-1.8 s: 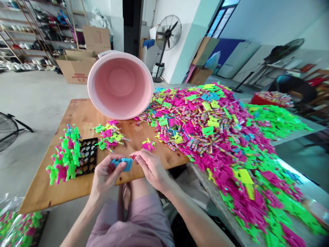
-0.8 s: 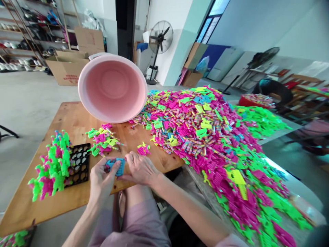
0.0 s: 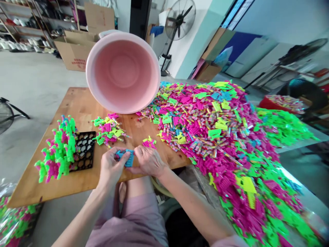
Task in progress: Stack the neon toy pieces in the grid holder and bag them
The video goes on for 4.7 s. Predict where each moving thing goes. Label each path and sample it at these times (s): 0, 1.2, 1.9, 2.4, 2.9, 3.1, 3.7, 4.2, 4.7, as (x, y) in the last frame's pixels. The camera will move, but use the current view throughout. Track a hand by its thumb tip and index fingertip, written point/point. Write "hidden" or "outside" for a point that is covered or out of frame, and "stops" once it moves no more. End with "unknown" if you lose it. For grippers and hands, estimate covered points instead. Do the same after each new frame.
blue toy gun: (126, 158) (114, 147) stops
pink toy gun: (149, 144) (140, 143) (126, 164) (125, 165) (125, 165) (122, 157) (116, 165) (117, 171) (119, 173)
red-capped candy tube: hidden (156, 141) (141, 158) (138, 158) (135, 161) (133, 160) (132, 157) (131, 164) (131, 165)
left hand: (131, 153)/(127, 152) (140, 146)/(140, 138) (129, 163)/(126, 158) (128, 166)/(125, 161) (130, 162)/(127, 158) (123, 153)/(122, 152) (118, 164)/(117, 161) (120, 170)/(121, 165) (122, 171)/(122, 167)
right hand: (125, 167)/(135, 157) (154, 140)/(150, 140) (139, 160)/(137, 158) (137, 161)/(134, 156) (127, 176)/(131, 168) (133, 164)/(132, 158) (134, 158)/(130, 156) (133, 166)/(127, 164) (120, 185)/(129, 168)

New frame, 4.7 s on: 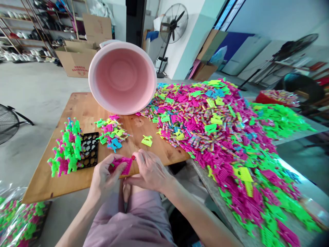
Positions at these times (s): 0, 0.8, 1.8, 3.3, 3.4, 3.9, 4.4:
pink toy gun: (123, 165) (120, 152) (112, 136) stops
yellow toy gun: (147, 141) (147, 141) (144, 150) (127, 156) stops
red-capped candy tube: (134, 158) (129, 149) hidden hidden hidden hidden hidden
red-capped candy tube: hidden hidden (148, 132) (140, 151) (138, 151) (138, 153) (136, 152)
left hand: (126, 163)/(126, 161) (125, 147)/(123, 147) (145, 155)/(145, 148) (132, 157)/(128, 156) stops
right hand: (124, 175)/(132, 161) (125, 158)/(132, 149) (148, 134)/(147, 133) (141, 152)/(133, 150) (141, 152)/(132, 150) (140, 153)/(133, 153) (125, 167)/(135, 154)

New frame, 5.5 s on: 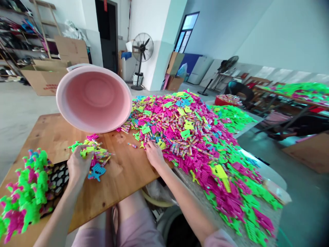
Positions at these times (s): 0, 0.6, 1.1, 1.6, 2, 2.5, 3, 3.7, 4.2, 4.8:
pink toy gun: hidden (124, 163) (104, 173) (105, 178) (105, 186) (100, 184) (100, 183) (106, 170) (89, 162) (89, 162)
yellow toy gun: (161, 145) (161, 145) (161, 145) (161, 145) (161, 145) (161, 145) (161, 145) (161, 145) (128, 157) (120, 165)
red-capped candy tube: hidden hidden hidden (118, 169) (112, 171) (115, 174) (112, 173) (115, 168) hidden hidden
left hand: (92, 150)/(87, 147) (128, 171)/(121, 151) (105, 172)/(106, 170) (108, 174)/(103, 168) (107, 181)/(111, 176) (101, 180)/(103, 179) (100, 178)/(102, 179) (105, 163)/(107, 166) (103, 147)/(91, 140) (120, 162)/(117, 162)
right hand: (143, 148)/(143, 144) (126, 155)/(126, 159) (128, 144)/(127, 144) (113, 168)/(118, 163) (112, 169)/(114, 166) (113, 178)/(112, 175) (99, 194)/(110, 173) (103, 181)/(114, 169) (128, 162)/(128, 154) (136, 158)/(133, 157)

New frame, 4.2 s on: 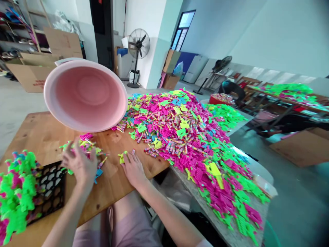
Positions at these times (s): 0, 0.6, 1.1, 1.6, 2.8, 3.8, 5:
yellow toy gun: (123, 157) (114, 166) (106, 186) (105, 187) (93, 175) (97, 162) (97, 165)
red-capped candy tube: (134, 152) (130, 155) (117, 175) (117, 175) (105, 164) (107, 155) (107, 156)
left hand: (97, 148)/(84, 140) (115, 163)/(112, 163) (109, 186)/(105, 180) (108, 185)/(105, 180) (100, 172)/(96, 169) (100, 161)/(97, 157) (101, 162)/(97, 158)
right hand: (124, 162)/(124, 154) (132, 158)/(129, 157) (120, 177)/(114, 177) (108, 191)/(114, 179) (91, 188)/(107, 170) (93, 179)/(107, 157) (92, 178)/(108, 157)

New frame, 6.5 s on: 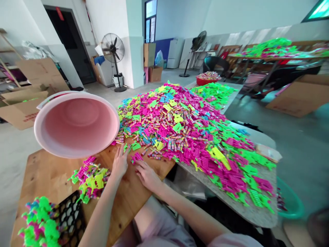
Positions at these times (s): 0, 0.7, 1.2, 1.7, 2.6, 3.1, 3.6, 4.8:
green toy gun: (126, 148) (130, 162) (119, 183) (115, 194) (116, 196) (117, 188) (115, 186) (115, 196)
red-capped candy tube: hidden (137, 160) (134, 176) (127, 184) (124, 181) (124, 176) (123, 174) (125, 178)
left hand: (123, 160)/(129, 151) (126, 162)/(127, 165) (124, 183)/(119, 182) (120, 197)/(115, 195) (120, 191)/(117, 193) (121, 187)/(117, 187) (120, 183)/(117, 186) (121, 193)/(117, 194)
right hand: (137, 173)/(132, 170) (137, 163)/(135, 162) (132, 178)/(132, 177) (128, 187)/(123, 186) (116, 214)/(125, 184) (117, 202)/(125, 179) (114, 204)/(124, 177) (115, 213)/(124, 178)

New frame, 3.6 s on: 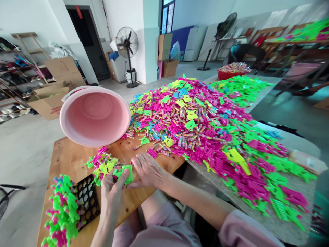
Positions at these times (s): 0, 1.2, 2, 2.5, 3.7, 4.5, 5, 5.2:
green toy gun: (125, 174) (124, 181) (124, 165) (126, 169) (119, 171) (105, 192) (106, 186) (105, 183)
red-capped candy tube: (132, 163) (134, 167) hidden hidden (132, 163) (112, 190) (113, 180) (114, 175)
left hand: (129, 171)/(126, 174) (130, 179)/(126, 180) (129, 161)/(124, 170) unknown
right hand: (124, 188)/(133, 167) (124, 195)/(133, 167) (125, 171)/(133, 163) (128, 175)/(133, 167) (128, 173)/(127, 165) (115, 192)/(106, 186) (113, 184)/(112, 185) (115, 177)/(114, 179)

